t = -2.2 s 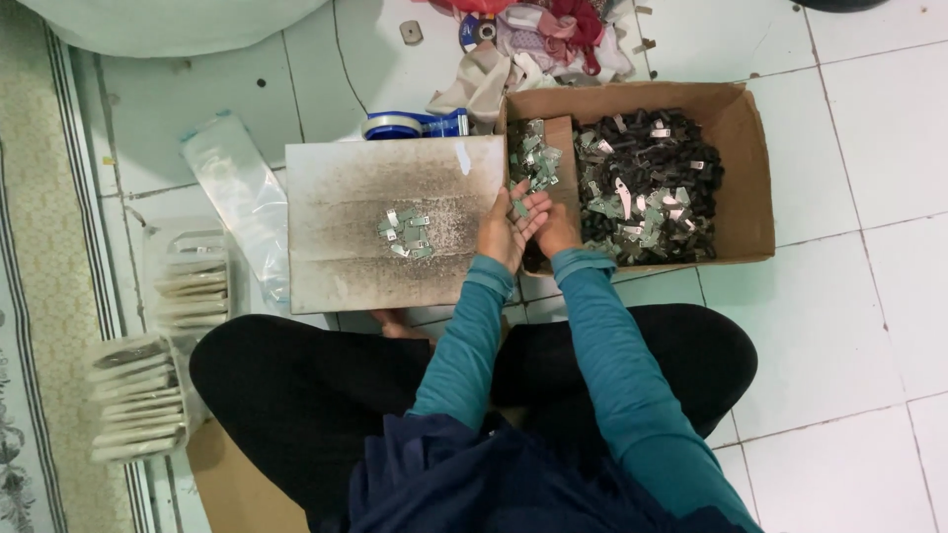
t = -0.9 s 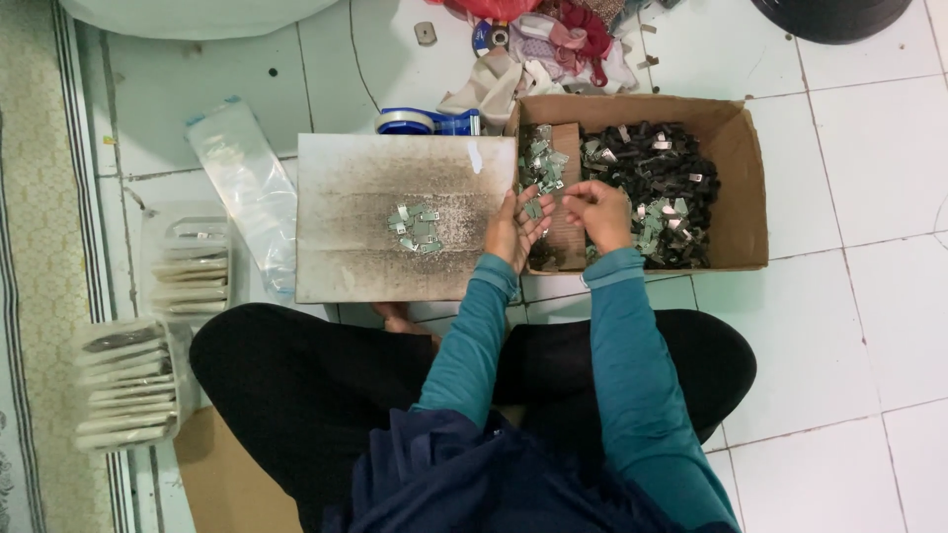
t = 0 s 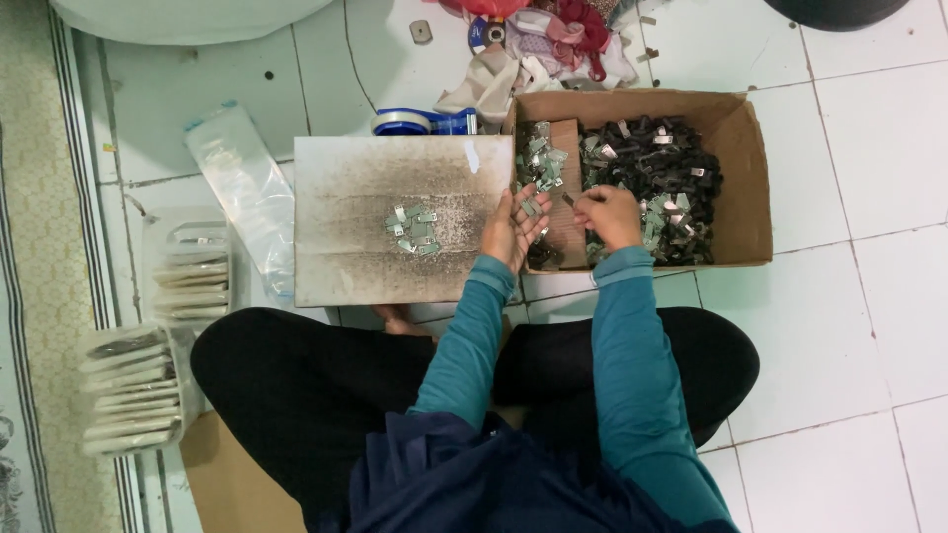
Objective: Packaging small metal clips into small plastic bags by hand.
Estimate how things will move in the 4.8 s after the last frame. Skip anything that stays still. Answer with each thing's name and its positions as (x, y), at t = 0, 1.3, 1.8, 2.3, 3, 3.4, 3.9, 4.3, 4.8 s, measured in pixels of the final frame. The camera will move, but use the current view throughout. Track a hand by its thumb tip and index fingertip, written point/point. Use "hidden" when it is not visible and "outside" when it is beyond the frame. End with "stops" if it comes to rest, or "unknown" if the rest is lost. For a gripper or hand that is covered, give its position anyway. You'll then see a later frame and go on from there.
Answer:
right hand: (579, 205)/(579, 200) (542, 219)/(536, 218) (541, 225)/(536, 224) (549, 190)/(548, 187) (548, 219)/(548, 223) (553, 212)/(553, 212) (564, 191)/(563, 182) (544, 227)/(541, 228) (569, 220)/(561, 217)

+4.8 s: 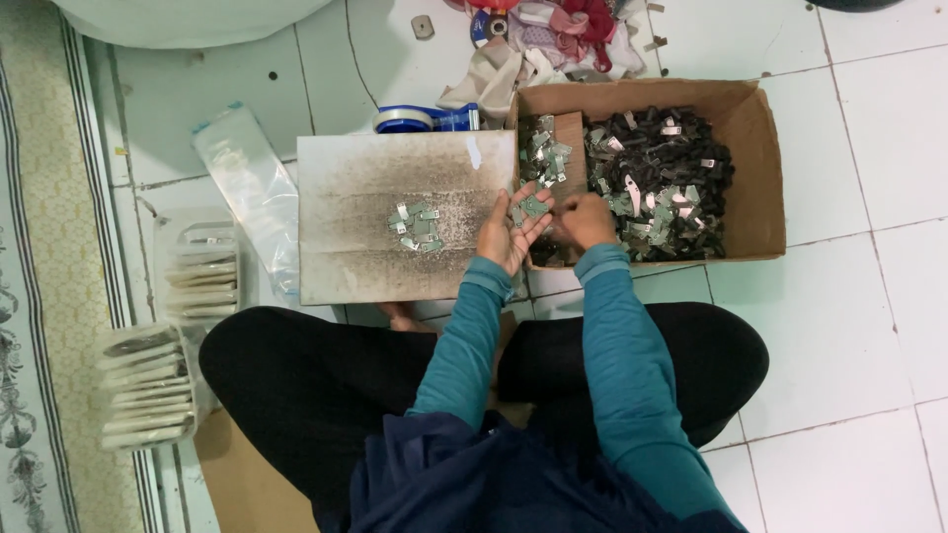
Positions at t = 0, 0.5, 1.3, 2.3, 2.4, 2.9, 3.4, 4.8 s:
left hand: (498, 187)/(530, 183) (485, 198)/(513, 188) (545, 170)/(561, 166) (550, 181)/(544, 179) (545, 182)/(539, 179) (533, 175)/(551, 175) (527, 182)/(545, 180) (517, 179)/(542, 176)
right hand: (571, 214)/(563, 212) (554, 200)/(552, 196) (579, 192)/(573, 185) (554, 223)/(550, 228) (551, 224)/(549, 223) (555, 196)/(557, 184) (556, 224)/(561, 214) (552, 218)/(550, 227)

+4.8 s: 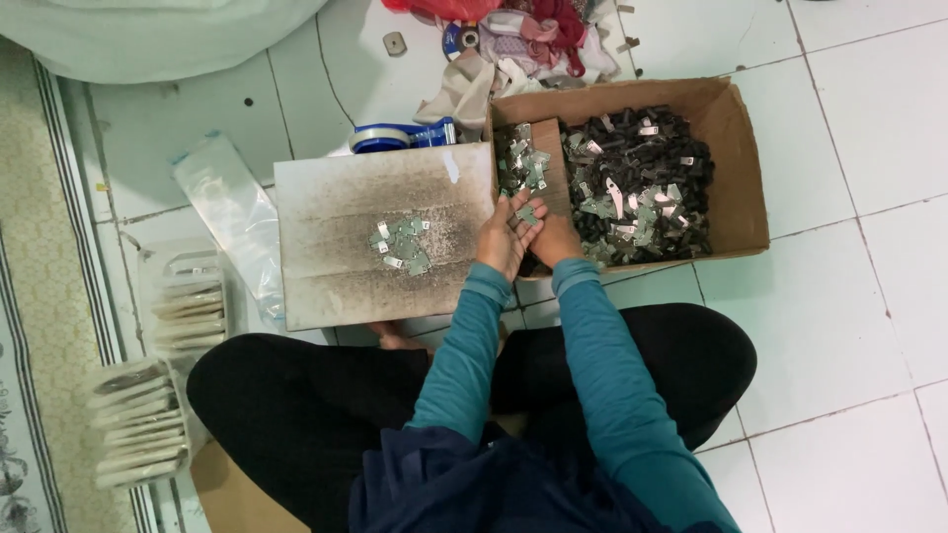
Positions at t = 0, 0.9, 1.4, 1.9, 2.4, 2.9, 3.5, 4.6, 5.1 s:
handful of small metal clips: (526, 215) (525, 218) (527, 218) (526, 215) (525, 211) (525, 212) (521, 218) (451, 214) hidden
left hand: (500, 195)/(524, 189) (499, 195)/(525, 190) (498, 195)/(525, 189) (497, 193)/(524, 188) (499, 195)/(525, 188) (498, 196)/(526, 188) (491, 197)/(522, 190) (443, 204)/(470, 195) (323, 216)/(337, 202)
right hand: (537, 230)/(536, 238) (550, 205)/(551, 196) (529, 230)/(532, 229) (555, 213)/(549, 205) (559, 202)/(554, 193) (539, 228)/(537, 227) (569, 202)/(567, 203) (499, 205)/(502, 213) (371, 220)/(374, 211)

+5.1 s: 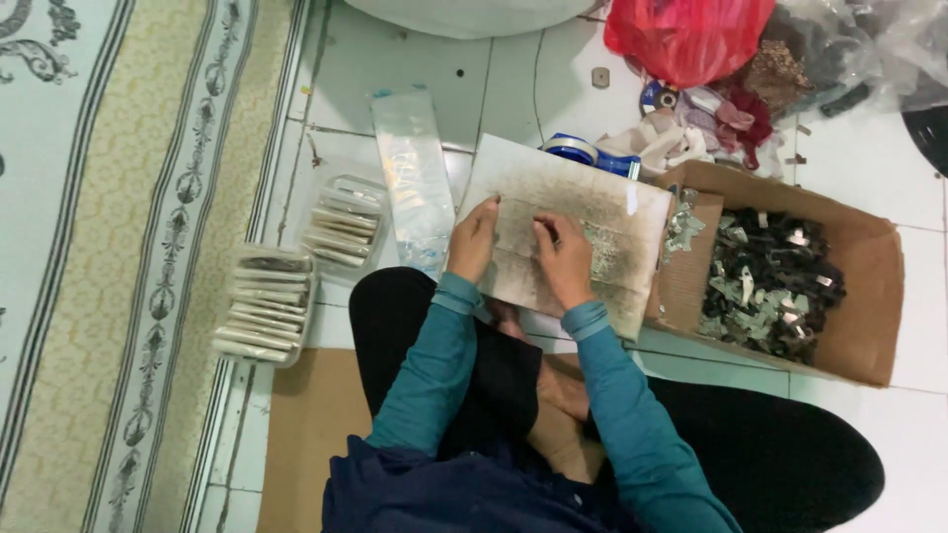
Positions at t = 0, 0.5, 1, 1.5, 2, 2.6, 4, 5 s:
small clear plastic bag: hidden hidden hidden hidden hidden (426, 192) (512, 214) (550, 220)
left hand: (494, 205)/(499, 197) (399, 205)/(399, 190) (381, 205)/(378, 191) (383, 207)/(382, 191) (385, 207)/(388, 193) (393, 209)/(393, 196) (482, 222)/(468, 220) (566, 248)/(547, 240)
right hand: (534, 223)/(536, 216) (429, 247)/(433, 251) (433, 219)/(433, 230) (439, 222)/(445, 227) (433, 219)/(439, 219) (427, 215)/(432, 218) (560, 189)/(572, 178) (546, 256)/(552, 251)

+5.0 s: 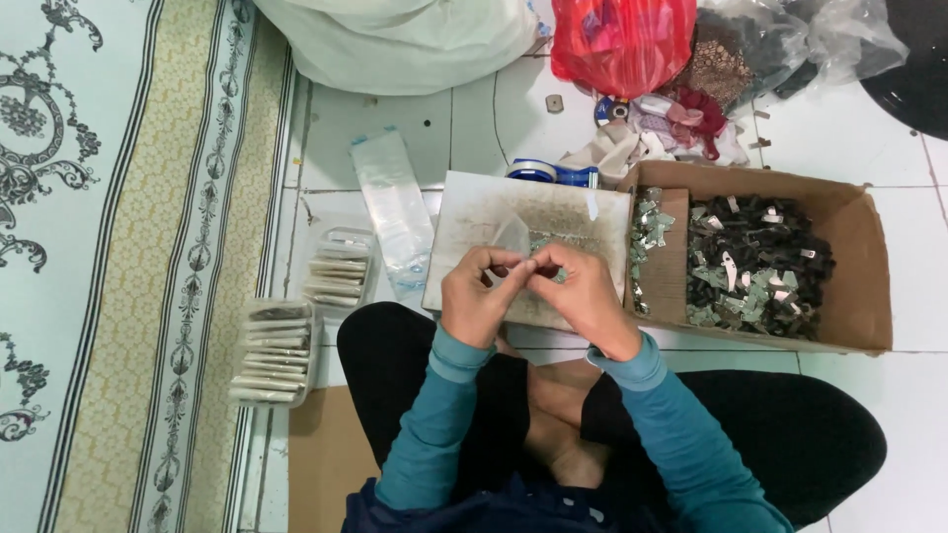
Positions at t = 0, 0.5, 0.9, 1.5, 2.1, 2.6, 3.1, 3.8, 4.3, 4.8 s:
small clear plastic bag: (518, 246) (511, 254) (515, 260) (528, 251) (516, 256) (525, 276) (544, 282) (523, 270) (499, 265) (521, 269)
left hand: (535, 267)/(519, 264) (513, 254)/(495, 241) (480, 257)/(482, 236) (489, 242)/(508, 209) (489, 229)/(516, 225) (508, 228)/(519, 221) (522, 254)/(543, 224) (489, 247)/(524, 233) (474, 248)/(500, 225) (498, 253)/(521, 219)
right hand: (522, 279)/(526, 273) (514, 259)/(510, 251) (547, 233)/(548, 226) (555, 220)/(546, 215) (537, 241)/(535, 226) (551, 252)/(556, 245) (559, 246)/(565, 232) (578, 234)/(572, 242) (523, 259)/(528, 239) (559, 238)/(563, 232)

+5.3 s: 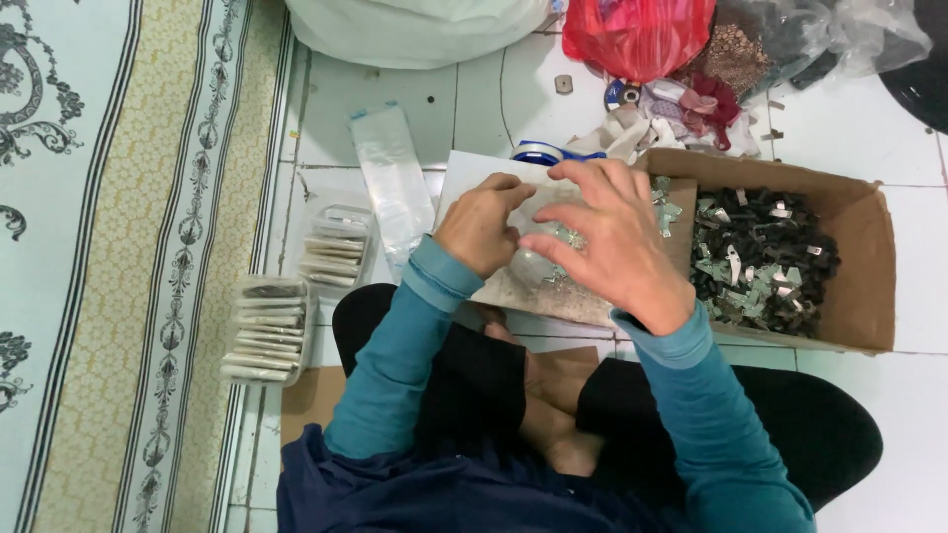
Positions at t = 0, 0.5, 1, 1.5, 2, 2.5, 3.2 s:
small clear plastic bag: (539, 241) (518, 222) (509, 211) (520, 229) (508, 210) (505, 206) (521, 207)
left hand: (510, 230)/(531, 191) (481, 212)/(507, 182) (471, 207)/(502, 167) (503, 218)/(527, 190) (477, 204)/(503, 161) (479, 200)/(501, 162) (501, 200)/(518, 164)
right hand: (521, 236)/(539, 219) (562, 207)/(550, 195) (549, 230)/(546, 220) (552, 187)/(553, 175) (549, 182)/(547, 170) (534, 234)/(533, 227) (546, 182)/(540, 166)

